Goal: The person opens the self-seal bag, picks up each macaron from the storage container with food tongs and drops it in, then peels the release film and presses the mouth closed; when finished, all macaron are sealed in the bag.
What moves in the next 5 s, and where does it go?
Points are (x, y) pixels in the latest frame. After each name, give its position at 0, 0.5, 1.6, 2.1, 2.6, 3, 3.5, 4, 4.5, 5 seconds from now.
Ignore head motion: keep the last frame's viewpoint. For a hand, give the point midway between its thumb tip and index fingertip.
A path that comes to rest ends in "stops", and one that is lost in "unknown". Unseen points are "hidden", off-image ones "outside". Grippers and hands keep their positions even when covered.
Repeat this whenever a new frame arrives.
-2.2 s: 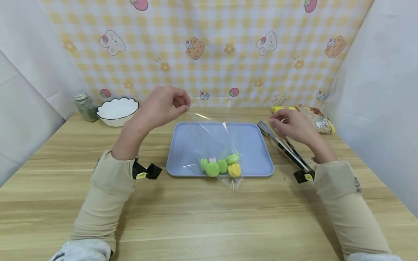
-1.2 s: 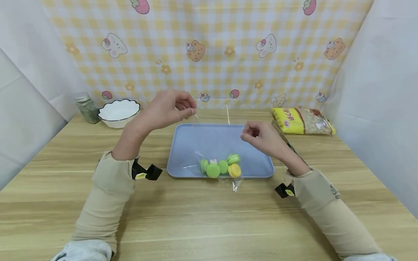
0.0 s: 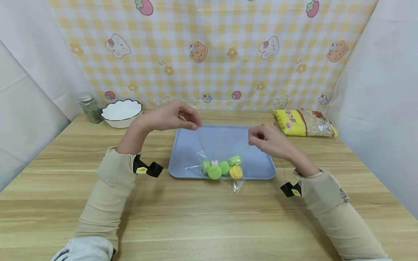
left hand: (195, 129) (189, 128) (193, 127) (195, 127) (196, 127) (192, 121) (190, 121) (189, 120) (190, 120) (188, 126)
right hand: (252, 143) (262, 147) (255, 142) (251, 139) (252, 137) (256, 134) (258, 131) (266, 130) (267, 136) (262, 138)

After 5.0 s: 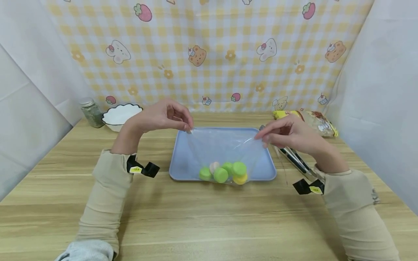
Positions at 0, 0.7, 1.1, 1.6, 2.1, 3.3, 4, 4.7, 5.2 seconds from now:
left hand: (187, 128) (190, 130) (193, 132) (193, 130) (192, 127) (193, 126) (197, 127) (194, 123) (194, 121)
right hand: (260, 139) (255, 142) (253, 144) (257, 142) (257, 140) (256, 140) (250, 141) (256, 129) (257, 124)

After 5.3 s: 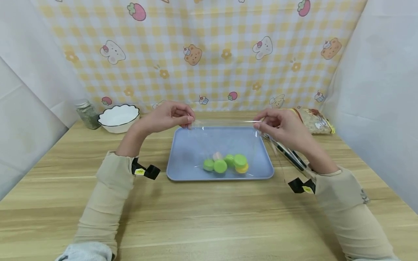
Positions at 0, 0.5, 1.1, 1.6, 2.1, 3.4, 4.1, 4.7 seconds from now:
left hand: (190, 121) (196, 128) (194, 130) (194, 130) (192, 131) (195, 132) (187, 128) unknown
right hand: (253, 124) (253, 125) (250, 129) (249, 136) (250, 136) (222, 140) (249, 135) unknown

